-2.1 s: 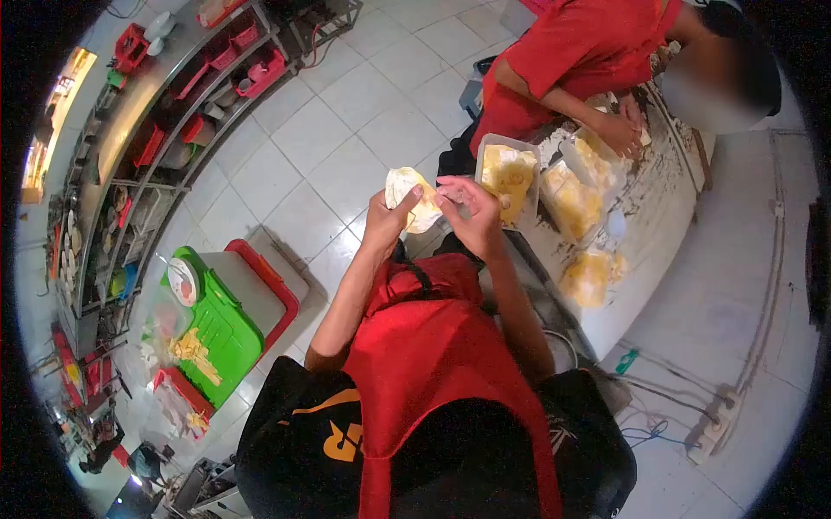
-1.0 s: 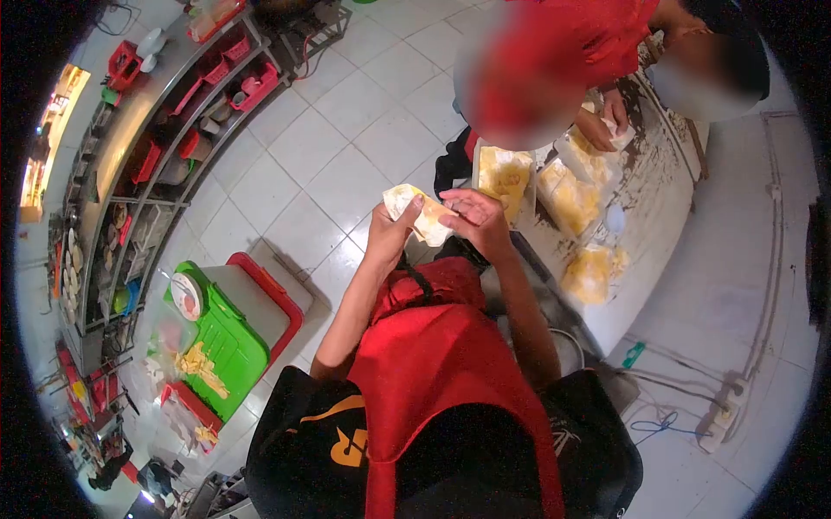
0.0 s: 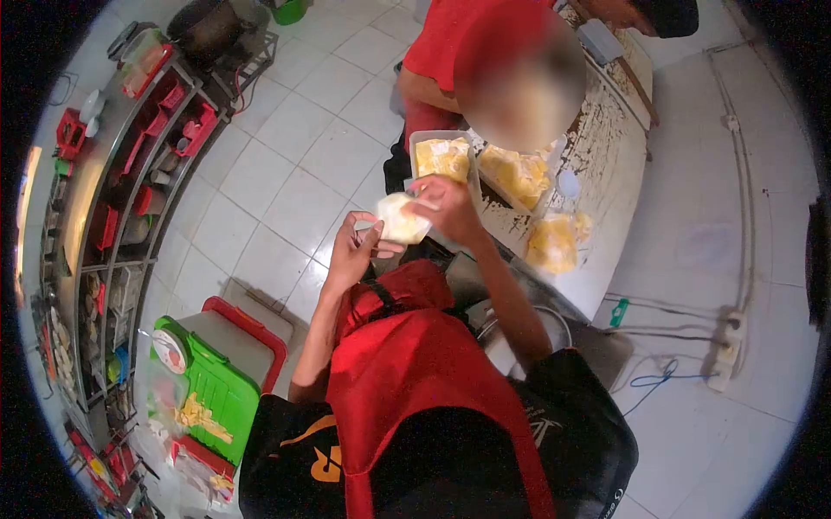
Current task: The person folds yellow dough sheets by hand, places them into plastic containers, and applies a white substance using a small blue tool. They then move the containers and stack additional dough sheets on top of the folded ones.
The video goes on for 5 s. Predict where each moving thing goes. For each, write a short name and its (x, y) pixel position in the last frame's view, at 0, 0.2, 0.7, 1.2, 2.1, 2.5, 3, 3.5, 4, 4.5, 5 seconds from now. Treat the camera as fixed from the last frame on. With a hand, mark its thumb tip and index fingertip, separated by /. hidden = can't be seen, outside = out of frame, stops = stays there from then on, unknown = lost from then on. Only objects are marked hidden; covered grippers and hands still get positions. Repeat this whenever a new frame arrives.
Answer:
pale floured dough sheet: (403, 218) (453, 188) (450, 181) (444, 187) hidden hidden hidden hidden hidden hidden hidden
clear plastic tub of white powder: (161, 420) (161, 420) (161, 420) (161, 420) (161, 420) (161, 420) (161, 420) (160, 434) (157, 443) (245, 334) (362, 258)
small blue plastic spoon: hidden hidden hidden hidden hidden hidden hidden hidden (155, 447) (220, 376) (351, 269)
left hand: (377, 222)/(375, 219) (357, 230)/(355, 224) (326, 238)/(329, 230) (305, 246)/(307, 242) (303, 257)/(307, 254) (292, 322)/(283, 321) (196, 429)/(196, 424) (154, 440)/(162, 439) (161, 456)/(163, 457) (226, 385)/(219, 385) (333, 295)/(325, 293)
right hand: (414, 209)/(413, 187) (461, 184)/(460, 166) (462, 168)/(463, 158) (450, 192)/(450, 178) (448, 188)/(448, 177) (382, 206)/(377, 202) (280, 258)/(277, 254) (218, 346)/(217, 342) (175, 367)/(172, 366) (225, 365)/(213, 367) (353, 275)/(351, 264)

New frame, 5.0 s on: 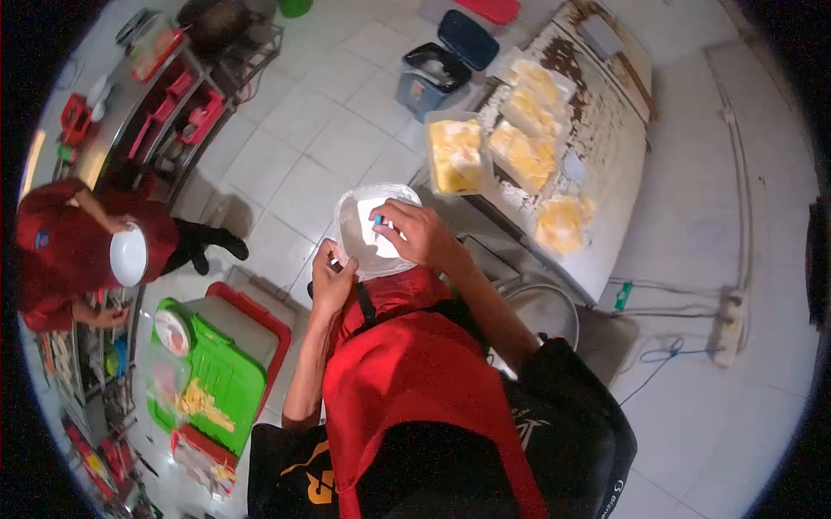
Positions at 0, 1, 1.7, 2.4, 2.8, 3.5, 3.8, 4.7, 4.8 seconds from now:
clear plastic tub of white powder: (378, 230) (364, 218) (411, 215) (389, 220) (399, 216) (491, 191) (573, 145) (597, 143) (609, 146)
small blue plastic spoon: (378, 224) (491, 128) (434, 212) (460, 127) (483, 130) (510, 188) (599, 151) hidden hidden
left hand: (354, 258)/(346, 255) (348, 246)/(342, 243) (392, 239)/(384, 234) (372, 243)/(364, 240) (379, 239)/(372, 236) (463, 205)/(442, 180) unknown
right hand: (379, 230)/(378, 219) (505, 128)/(504, 126) (452, 205)/(447, 201) (474, 120)/(474, 113) (498, 135)/(498, 126) (533, 218)/(537, 209) (597, 171)/(600, 173) (595, 143)/(595, 145) (596, 151)/(596, 152)

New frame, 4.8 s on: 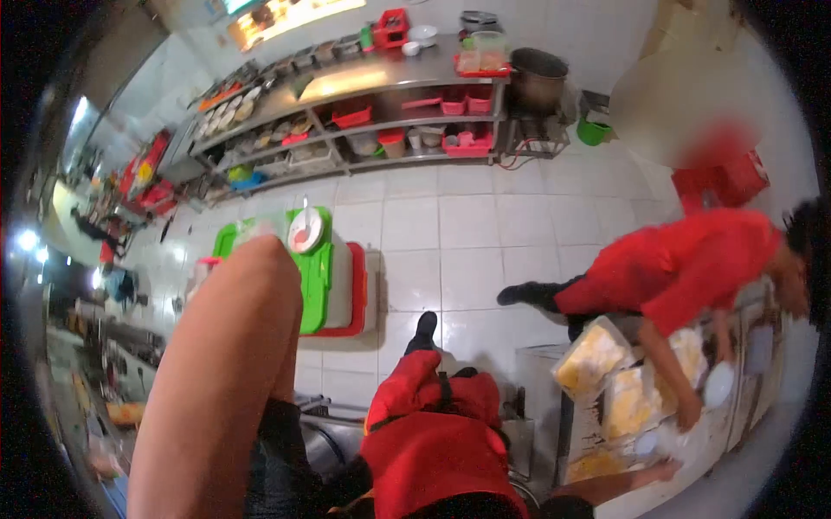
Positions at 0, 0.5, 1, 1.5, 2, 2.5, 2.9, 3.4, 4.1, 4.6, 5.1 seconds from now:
clear plastic tub of white powder: (684, 448) hidden hidden hidden (704, 448) stops
right hand: (672, 443)/(671, 444) (450, 373)/(452, 374) (314, 343)/(321, 338) (268, 385)/(269, 384) (398, 360)/(405, 360) (528, 395)/(526, 399) (632, 415)/(636, 410) (622, 404)/(629, 400) (638, 384)/(645, 382) (636, 391)/(642, 390) (645, 417)/(654, 416)

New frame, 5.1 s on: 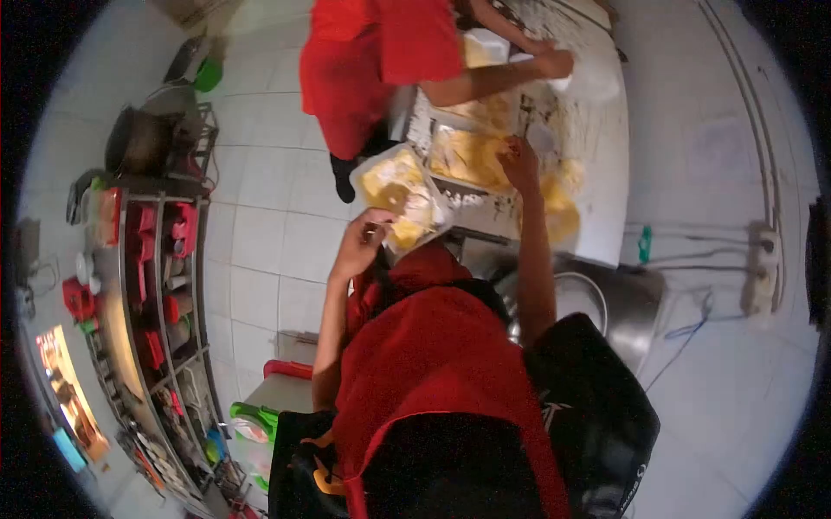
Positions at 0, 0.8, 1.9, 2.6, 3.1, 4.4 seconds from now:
stack of yellow dough sheets: hidden (472, 156) (481, 158) (359, 199) (400, 192) (429, 185)
left hand: (387, 229)/(392, 219) (430, 219)/(437, 207) (401, 215)/(407, 207) (327, 179)/(367, 160) (374, 169)/(405, 162) (443, 213)/(443, 211)
right hand: (498, 151)/(505, 138) (483, 149)/(482, 129) (491, 165)/(497, 142) (434, 159)/(445, 143) (409, 182)/(419, 152) (555, 199)/(563, 184)

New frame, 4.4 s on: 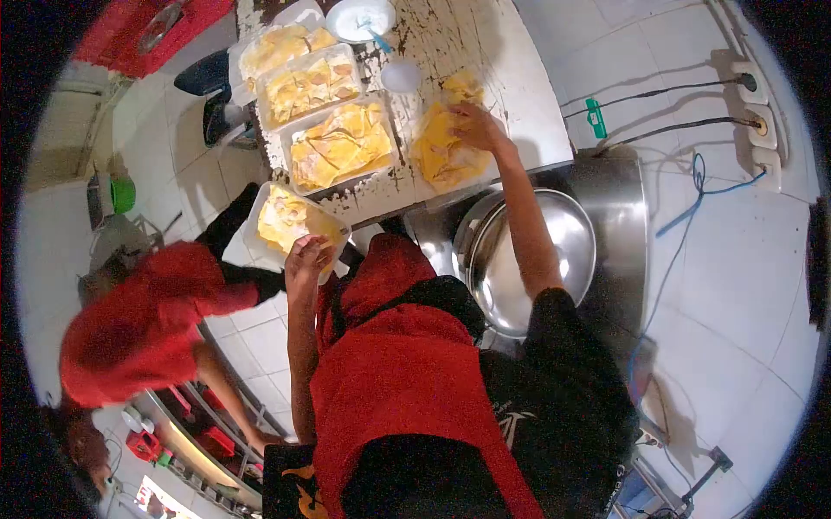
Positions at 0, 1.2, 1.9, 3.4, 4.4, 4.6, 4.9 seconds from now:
stack of yellow dough sheets: (288, 223) (357, 207) (310, 269) (274, 289) (302, 275) (309, 279) (301, 298)
left hand: (314, 243)/(318, 237) (310, 172)/(370, 164) (271, 258)/(297, 221) (259, 273)/(252, 253) (292, 262)/(284, 252) (300, 263)/(290, 258) (299, 276)/(288, 267)
right hand: (452, 131)/(453, 109) (402, 204)/(376, 198) (469, 97)/(470, 84) (255, 261)/(247, 243) (402, 95)/(404, 76) (349, 161)/(336, 144) (296, 279)/(272, 271)

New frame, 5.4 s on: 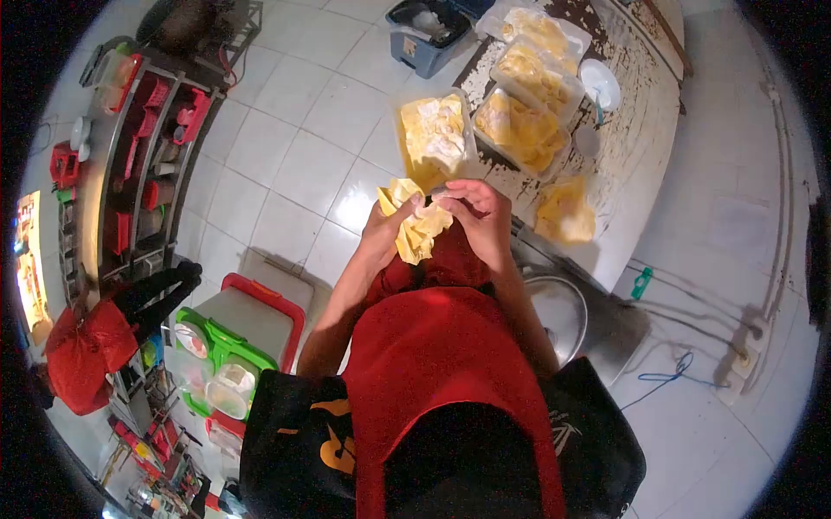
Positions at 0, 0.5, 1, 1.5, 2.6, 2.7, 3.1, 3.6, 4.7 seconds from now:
stack of yellow dough sheets: (414, 221) (394, 216) (344, 201) (355, 196) (373, 191) (377, 193) (363, 202) (373, 197) (371, 201)
pale yellow dough sheet: hidden (457, 164) (441, 160) hidden hidden hidden hidden hidden hidden
pale yellow dough sheet: hidden hidden hidden hidden hidden hidden (374, 150) (386, 149) (402, 165)
left hand: (416, 196)/(418, 191) (366, 180)/(382, 180) (316, 184)/(349, 145) (335, 178)/(358, 143) (385, 177)/(381, 166) (391, 177)/(383, 166) (374, 183)/(359, 160) (370, 180)/(367, 166) (356, 172)/(363, 164)
right hand: (443, 201)/(449, 186) (471, 159)/(471, 149) (449, 153)/(445, 140) (379, 181)/(383, 161) (393, 175)/(394, 156) (398, 178)/(399, 157) (379, 195)/(373, 176) (403, 193)/(397, 167) (413, 161)/(418, 153)

